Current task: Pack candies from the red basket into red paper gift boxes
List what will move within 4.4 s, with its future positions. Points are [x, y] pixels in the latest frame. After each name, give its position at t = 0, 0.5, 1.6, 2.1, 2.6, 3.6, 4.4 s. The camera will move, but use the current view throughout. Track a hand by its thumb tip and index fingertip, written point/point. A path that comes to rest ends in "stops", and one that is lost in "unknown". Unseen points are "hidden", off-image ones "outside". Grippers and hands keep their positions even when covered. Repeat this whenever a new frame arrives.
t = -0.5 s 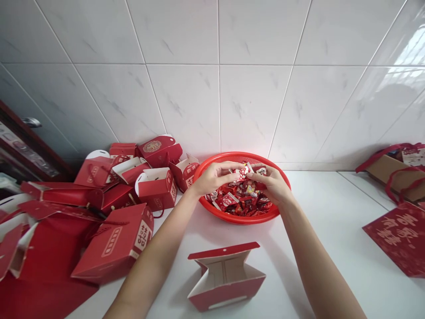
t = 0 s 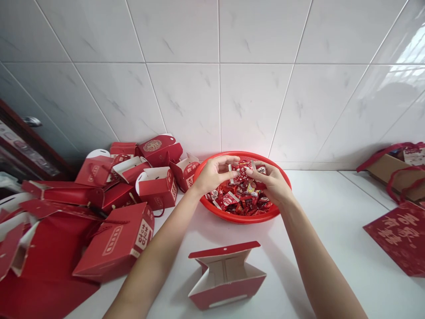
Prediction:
handful of red and white wrapped candies: [259, 173] [263, 173] [262, 174] [251, 178] [262, 174] stops
left hand: [242, 175]/[241, 161] [219, 186]/[220, 184] [231, 167]/[230, 159] [238, 177]/[240, 166] [220, 184]/[226, 180] [236, 167]/[232, 164] [221, 159]/[220, 163]
right hand: [246, 170]/[250, 169] [253, 166]/[258, 169] [253, 167]/[256, 167] [239, 172]/[243, 179] [260, 161]/[265, 169] stops

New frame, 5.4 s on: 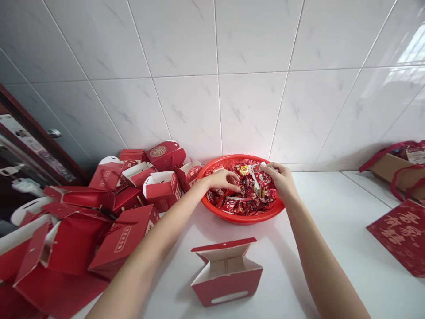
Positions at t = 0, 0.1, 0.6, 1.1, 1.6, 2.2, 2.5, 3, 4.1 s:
handful of red and white wrapped candies: [263, 178] [262, 178] [262, 178] [262, 176] [263, 177] [265, 176] [266, 175] [262, 178] [253, 191]
dark red wrapped candies: hidden hidden hidden hidden hidden hidden hidden [229, 175] [222, 187]
left hand: [238, 191]/[239, 184] [234, 196]/[238, 188] [238, 188]/[240, 183] [237, 216]/[241, 207] [240, 182]/[237, 182] [235, 180]/[238, 175] [235, 181]/[238, 178] [239, 171]/[237, 168] [239, 186]/[240, 183]
right hand: [259, 164]/[263, 173] [258, 164]/[263, 173] [257, 165]/[262, 174] [256, 164]/[263, 173] [260, 163]/[263, 172] [261, 164]/[264, 171] [263, 162]/[264, 166] [259, 164]/[263, 171] [237, 178]/[243, 185]

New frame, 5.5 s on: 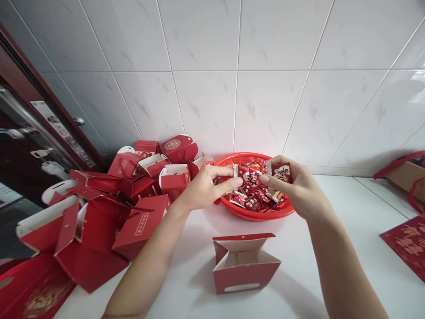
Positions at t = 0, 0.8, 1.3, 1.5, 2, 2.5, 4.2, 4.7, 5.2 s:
red paper gift box with window: [244, 267] [244, 267] [245, 259] [246, 262] [244, 280] hidden [251, 257] [254, 271] [249, 269]
handful of red and white wrapped candies: [278, 180] [263, 224] [266, 246] [266, 251] [253, 269] [245, 273] [270, 222] [241, 258] [241, 259]
dark red wrapped candies: [222, 180] [200, 248] [223, 223] [223, 235] [220, 252] hidden [229, 237] [233, 248] [231, 240]
white and red wrapped candy: [236, 173] [214, 250] hidden hidden hidden hidden hidden hidden hidden
left hand: [242, 180]/[228, 194] [208, 247]/[229, 259] [228, 222]/[216, 240] [225, 244]/[211, 247] [211, 255]/[208, 269] unknown
right hand: [258, 180]/[267, 175] [264, 217]/[256, 222] [263, 236]/[268, 255] [267, 240]/[269, 259] [276, 261]/[257, 268] [270, 268]/[254, 281] [264, 218]/[268, 225] [259, 252]/[248, 270] [263, 258]/[256, 288]

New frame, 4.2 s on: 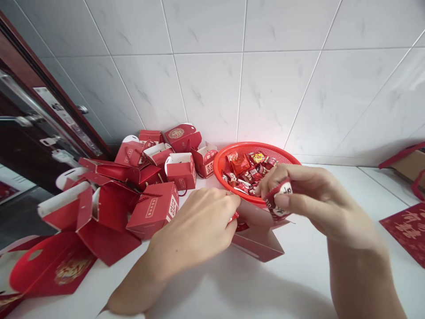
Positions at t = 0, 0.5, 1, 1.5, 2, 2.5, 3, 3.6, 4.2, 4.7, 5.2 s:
red paper gift box with window: [256, 234] [259, 246] [254, 245] [254, 243] [253, 244] [249, 240] [249, 240] [247, 239] [252, 236] stops
handful of red and white wrapped candies: [278, 198] [249, 230] [248, 235] [256, 236] [250, 234] [245, 226] stops
dark red wrapped candies: [234, 217] [238, 227] [236, 221] [236, 223] [236, 225] [232, 199] [218, 200] [228, 217] [231, 205] [239, 211] [260, 182]
white and red wrapped candy: hidden hidden hidden hidden hidden [250, 184] [271, 205] [250, 226] hidden hidden hidden
left hand: [223, 214]/[223, 226] [229, 224]/[230, 237] [226, 221]/[229, 232] [222, 221]/[228, 232] [224, 222]/[229, 233] [255, 164]/[262, 161] [249, 214]/[245, 213] [230, 218]/[226, 232] [260, 213]/[250, 217] [255, 170]/[263, 156] [255, 197]/[263, 169]
right hand: [271, 197]/[274, 203] [265, 226]/[255, 242] [268, 234]/[261, 259] [267, 231]/[261, 246] [262, 229]/[257, 249] [249, 182]/[256, 192] [274, 205]/[280, 212] [260, 221]/[249, 237] [255, 213]/[255, 230] [247, 197]/[252, 211] [270, 186]/[272, 190]

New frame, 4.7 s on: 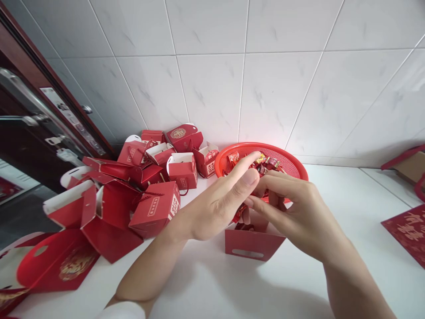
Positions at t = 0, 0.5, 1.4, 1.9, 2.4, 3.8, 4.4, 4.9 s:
dark red wrapped candies: [240, 210] [261, 181] [268, 175] [272, 175] [271, 170] [269, 165] [269, 165] [274, 198]
left hand: [257, 170]/[264, 156] [256, 196]/[264, 169] [265, 181]/[260, 170] [264, 171]/[259, 184] [264, 169]/[267, 173] [267, 167]/[263, 161] [265, 168]/[261, 157] [251, 193]/[251, 196]
right hand: [248, 196]/[253, 210] [271, 185]/[273, 189] [274, 177]/[277, 177] [281, 171]/[287, 175] [275, 168]/[274, 169] [270, 169]/[272, 168] [269, 173]/[269, 167] [277, 193]/[276, 197]

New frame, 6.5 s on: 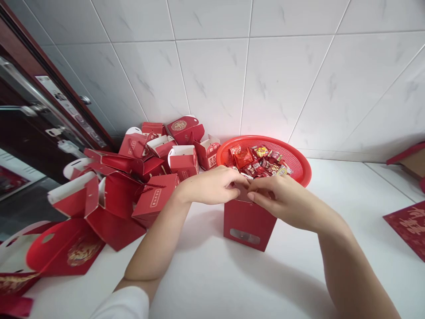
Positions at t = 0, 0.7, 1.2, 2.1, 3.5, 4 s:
red paper gift box with window: [248, 217] [234, 201] [244, 185] [260, 182] [262, 198] [267, 192]
left hand: [235, 191]/[253, 199] [224, 176]/[235, 176] [228, 152]/[231, 154] [244, 153]/[241, 139] [248, 160]/[244, 157] [247, 151]/[252, 155]
right hand: [255, 195]/[258, 208] [262, 189]/[254, 184] [264, 173]/[262, 144] [278, 155]/[272, 159] [281, 156]/[276, 154] [285, 152]/[284, 150]

